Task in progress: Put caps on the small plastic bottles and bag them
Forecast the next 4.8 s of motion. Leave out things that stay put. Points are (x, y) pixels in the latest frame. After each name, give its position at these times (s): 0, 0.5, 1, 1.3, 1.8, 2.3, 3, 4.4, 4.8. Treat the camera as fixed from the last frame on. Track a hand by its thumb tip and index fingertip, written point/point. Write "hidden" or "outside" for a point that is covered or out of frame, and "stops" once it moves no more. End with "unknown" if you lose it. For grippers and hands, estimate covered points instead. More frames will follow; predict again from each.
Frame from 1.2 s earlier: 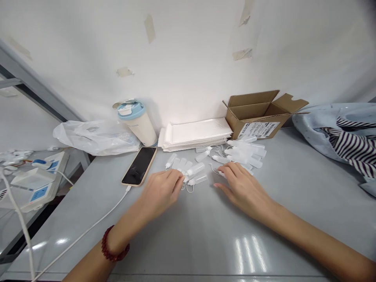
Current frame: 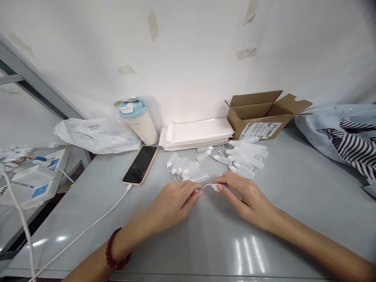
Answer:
small translucent plastic bottle: (222, 188) (223, 190) (224, 193) (224, 197) (224, 197) (222, 199) (216, 184) (217, 189) (217, 187)
left hand: (197, 194)/(201, 192) (199, 196)/(201, 198) (200, 194)/(204, 197) (200, 193)/(205, 200) (201, 195)/(205, 200) (202, 200)/(206, 207) (194, 187)/(196, 194) (196, 192)/(200, 201) (196, 191)/(201, 195)
right hand: (220, 186)/(212, 188) (221, 186)/(214, 192) (220, 188)/(215, 197) (220, 191)/(214, 200) (221, 192)/(214, 201) (217, 197)/(211, 205) (220, 184)/(214, 184) (219, 186)/(214, 189) (220, 185)/(214, 188)

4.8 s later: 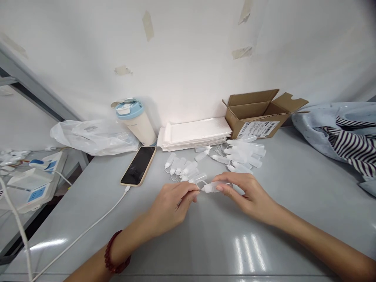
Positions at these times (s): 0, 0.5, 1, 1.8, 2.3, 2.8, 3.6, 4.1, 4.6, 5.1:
small translucent plastic bottle: (214, 187) (215, 187) (213, 190) (184, 162) stops
small translucent plastic bottle: (221, 159) (221, 159) (221, 159) (221, 159) (218, 168) (218, 181) (215, 182) stops
left hand: (194, 192)/(199, 196) (195, 191)/(198, 195) (195, 193)/(199, 201) (178, 173)/(166, 186) (183, 175)/(179, 184) (189, 175)/(193, 183) (195, 182)/(196, 193) (195, 183)/(197, 193) (197, 187)/(199, 197) (197, 188)/(200, 188)
right hand: (218, 185)/(212, 188) (218, 184)/(212, 186) (216, 189)/(210, 191) (217, 176)/(221, 167) (224, 171)/(223, 175) (220, 185)/(217, 178) (220, 187)/(215, 178) (220, 187)/(215, 180) stops

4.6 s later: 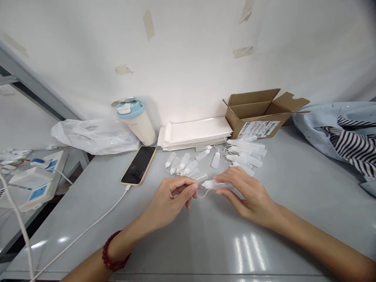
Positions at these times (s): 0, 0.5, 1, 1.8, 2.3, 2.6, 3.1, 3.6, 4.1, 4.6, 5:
small translucent plastic bottle: (216, 185) (215, 184) (214, 187) (216, 186) (215, 190) (215, 190) (216, 186) (216, 191) (209, 181) (177, 160) (177, 160)
left hand: (197, 186)/(199, 196) (197, 187)/(200, 187) (197, 186)/(197, 195) (195, 181)/(198, 191) (199, 190)/(201, 201) (200, 189)/(201, 202) (200, 189)/(202, 190) (200, 193)/(204, 202) (192, 187)/(195, 194) (171, 169)/(165, 184) (169, 167)/(160, 180)
right hand: (220, 189)/(215, 183) (219, 189)/(215, 182) (216, 192)/(212, 186) (216, 191)/(213, 184) (216, 197)/(212, 189) (216, 195)/(212, 188) (217, 191)/(213, 185) (218, 194)/(212, 189) (211, 192)/(207, 168) (214, 179)/(213, 169) (217, 173)/(215, 172)

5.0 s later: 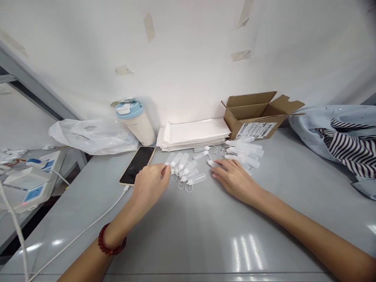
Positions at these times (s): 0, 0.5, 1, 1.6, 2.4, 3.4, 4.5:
small translucent plastic bottle: (217, 164) (217, 171) (214, 180) (213, 183) (212, 186) (211, 191) (212, 191)
left hand: (168, 167)/(159, 180) (185, 178)/(186, 168) (190, 181)/(190, 168) (191, 178)/(192, 188) (193, 182)/(196, 190) (197, 191)/(200, 200) (198, 190)/(197, 199)
right hand: (215, 173)/(213, 173) (221, 176)/(218, 171) (219, 176)/(217, 174) (218, 186)/(216, 183) (216, 187)/(212, 185) (213, 191)/(210, 192) (214, 192)/(210, 193)

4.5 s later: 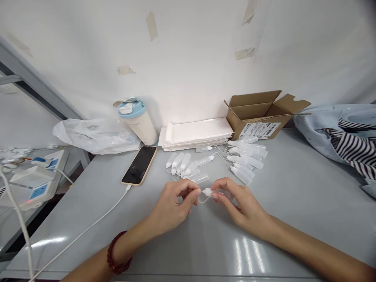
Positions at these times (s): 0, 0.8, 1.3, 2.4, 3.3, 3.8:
small translucent plastic bottle: (214, 193) (198, 168) (193, 162) stops
small translucent plastic bottle: (241, 175) (241, 173) (240, 172) (220, 185) stops
left hand: (200, 191)/(200, 200) (187, 174)/(186, 184) (174, 163)/(175, 167) (197, 184)/(198, 174) (196, 181)/(195, 195) (196, 181)/(196, 194)
right hand: (216, 193)/(213, 194) (220, 181)/(218, 169) (235, 174)/(240, 174) (221, 187)/(214, 185) (221, 191)/(212, 185) (222, 191)/(213, 185)

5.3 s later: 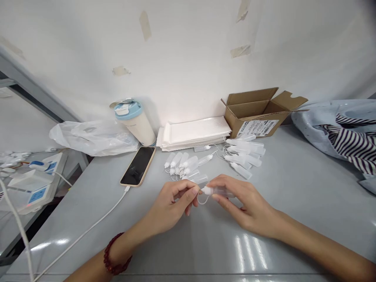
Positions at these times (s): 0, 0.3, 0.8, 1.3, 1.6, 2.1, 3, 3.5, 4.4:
small translucent plastic bottle: (216, 191) (217, 190) (216, 195) (199, 174) (195, 174) stops
small translucent plastic bottle: (241, 170) (241, 170) (241, 170) (240, 169) (240, 168) (239, 169) (221, 172) (219, 179) (217, 182)
left hand: (198, 188)/(200, 202) (194, 184)/(197, 195) (201, 193)/(200, 205) (184, 179)/(186, 186) (180, 176)/(176, 189) (180, 176)/(175, 189) (187, 178)/(189, 176) (193, 184)/(196, 190) (194, 188)/(199, 195)
right hand: (217, 197)/(205, 189) (217, 196)/(206, 188) (216, 199)/(206, 192) (224, 175)/(221, 166) (239, 169)/(243, 172) (240, 173)/(244, 176) (225, 173)/(219, 174) (224, 175)/(217, 179) (222, 177)/(213, 181)

